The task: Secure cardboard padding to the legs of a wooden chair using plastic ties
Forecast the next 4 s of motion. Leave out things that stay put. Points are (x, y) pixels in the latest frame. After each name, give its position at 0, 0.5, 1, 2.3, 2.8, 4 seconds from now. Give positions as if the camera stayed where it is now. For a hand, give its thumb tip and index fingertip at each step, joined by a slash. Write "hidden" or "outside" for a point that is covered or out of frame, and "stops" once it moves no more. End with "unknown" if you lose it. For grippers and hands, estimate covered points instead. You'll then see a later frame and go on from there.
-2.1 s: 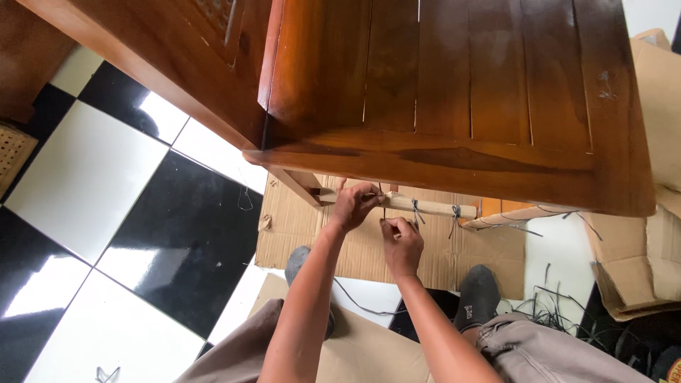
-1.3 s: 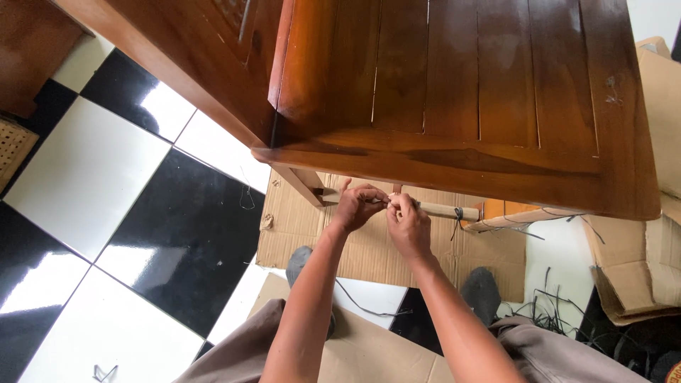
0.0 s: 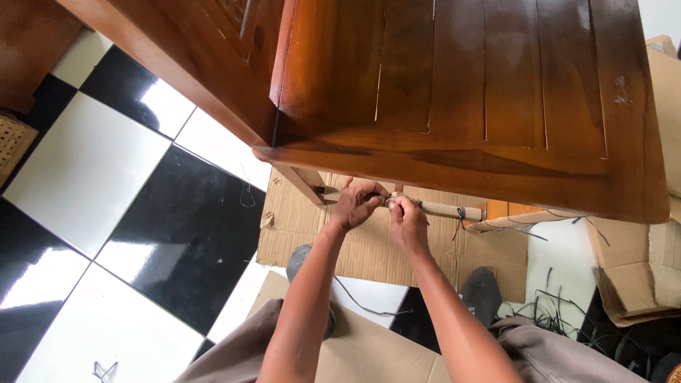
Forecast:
right hand: (391, 204)/(390, 207) (392, 202)/(391, 206) (392, 204)/(392, 207) (391, 218)/(392, 221) (392, 204)/(393, 203) (385, 204)/(388, 206)

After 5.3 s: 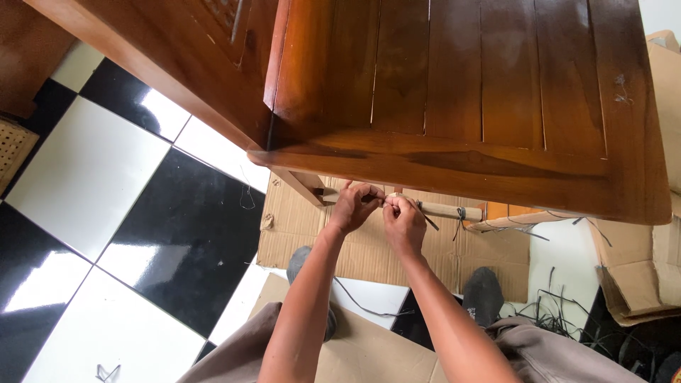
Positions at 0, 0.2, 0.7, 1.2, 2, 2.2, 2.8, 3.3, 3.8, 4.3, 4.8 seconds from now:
left hand: (381, 204)/(382, 200) (381, 202)/(382, 198) (381, 203)/(381, 201) (380, 204)/(380, 202) (379, 200)/(378, 200) (378, 200)/(377, 200) (378, 202)/(377, 200) (373, 211)/(382, 189) (375, 233)/(379, 202) (338, 208)/(330, 188) (368, 224)/(364, 210)
right hand: (385, 206)/(386, 205) (386, 206)/(385, 205) (389, 209)/(385, 205) (386, 209)/(383, 207) (389, 223)/(389, 222) (385, 225)/(387, 225) (390, 242)/(393, 242) (399, 254)/(402, 253) (409, 249)/(411, 248) (468, 210)/(470, 206) (479, 222)/(481, 217)

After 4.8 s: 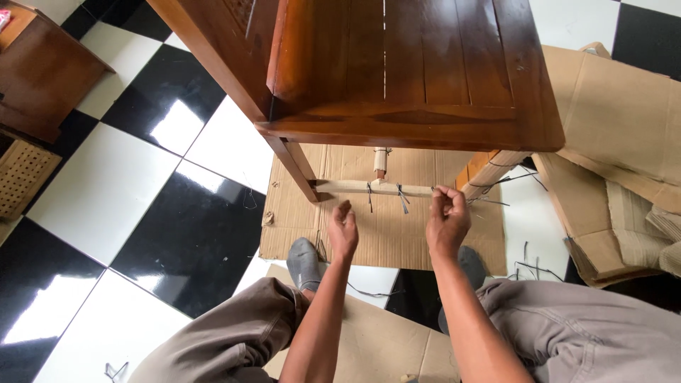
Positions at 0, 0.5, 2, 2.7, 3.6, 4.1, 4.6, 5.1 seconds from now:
black plastic tie: (367, 294) (367, 294) (360, 251) (344, 244) (351, 267) (356, 227) (369, 235) (346, 223)
left hand: (353, 213)/(349, 202) (372, 248)/(370, 240) (361, 235)/(355, 228) (319, 226)/(315, 225) (344, 226)/(341, 226) (358, 222)/(356, 219) (327, 191)/(333, 177) (330, 186)/(329, 174)
right hand: (437, 193)/(438, 189) (423, 235)/(424, 234) (360, 254)/(358, 256) (388, 255)/(387, 258) (363, 243)/(364, 240) (363, 232)/(357, 233) (366, 226)/(368, 232) (345, 200)/(345, 204)

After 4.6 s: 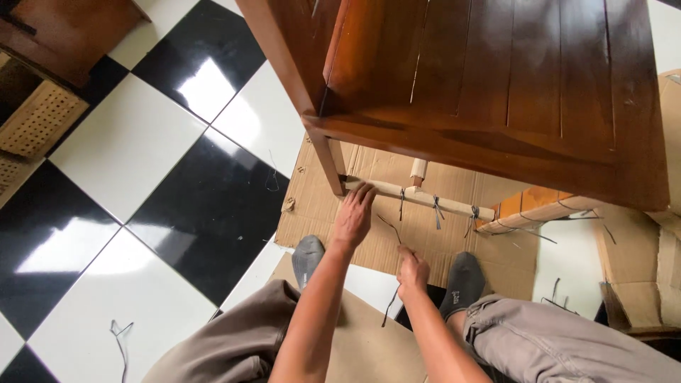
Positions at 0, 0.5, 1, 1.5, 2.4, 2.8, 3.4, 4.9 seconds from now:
black plastic tie: (402, 259) (380, 241) (369, 225) (372, 224) (364, 197) (367, 190) (374, 191) (369, 197)
left hand: (367, 203)/(377, 189) (369, 195)/(371, 183) (368, 197)/(366, 195) (377, 188)/(374, 193) (363, 189)/(365, 189) (366, 190)/(368, 192) (372, 194)/(372, 194) (371, 187)/(371, 190)
right hand: (400, 246)/(400, 252) (381, 213)/(380, 217) (374, 210)/(374, 211) (375, 214)/(373, 210) (370, 202)/(366, 206) (374, 181)/(373, 188) (381, 183)/(382, 186) (368, 213)/(365, 216)

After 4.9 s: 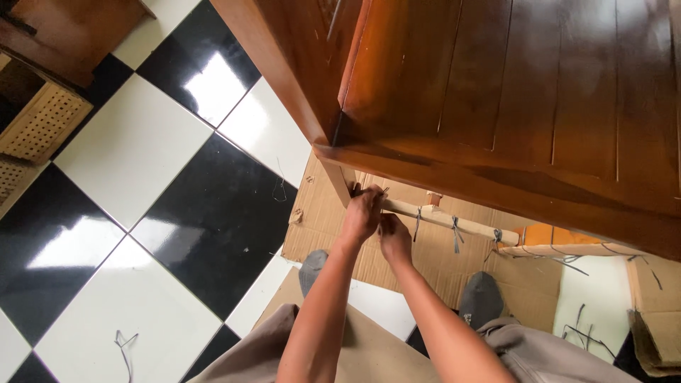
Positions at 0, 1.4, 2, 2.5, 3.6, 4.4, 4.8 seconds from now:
left hand: (384, 196)/(384, 199) (381, 220)/(380, 217) (379, 203)/(378, 204) (378, 202)/(378, 201) (380, 202)/(383, 200) (375, 196)/(379, 197) (374, 196)/(377, 194)
right hand: (380, 221)/(376, 224) (380, 202)/(384, 201) (386, 202)/(383, 203) (380, 207)/(379, 204) (387, 205)/(389, 204) (385, 207)/(383, 210) (382, 206)/(381, 207)

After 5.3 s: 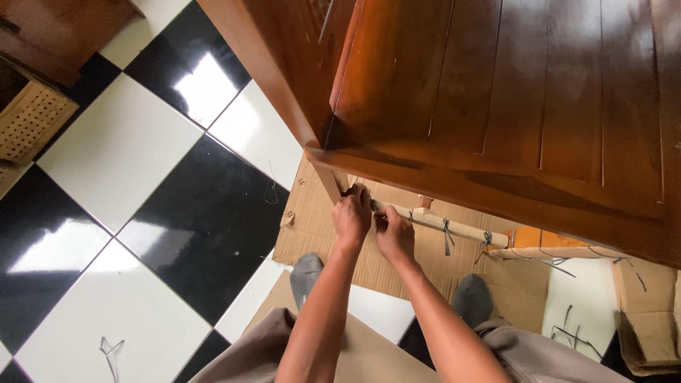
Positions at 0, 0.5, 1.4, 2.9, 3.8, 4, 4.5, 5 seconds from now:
left hand: (366, 191)/(365, 197) (366, 191)/(365, 196) (375, 196)/(378, 198) (373, 205)/(375, 203) stops
right hand: (377, 217)/(380, 219) (373, 226)/(379, 221) (379, 203)/(375, 203) (380, 202)/(381, 201) (380, 206)/(378, 204) stops

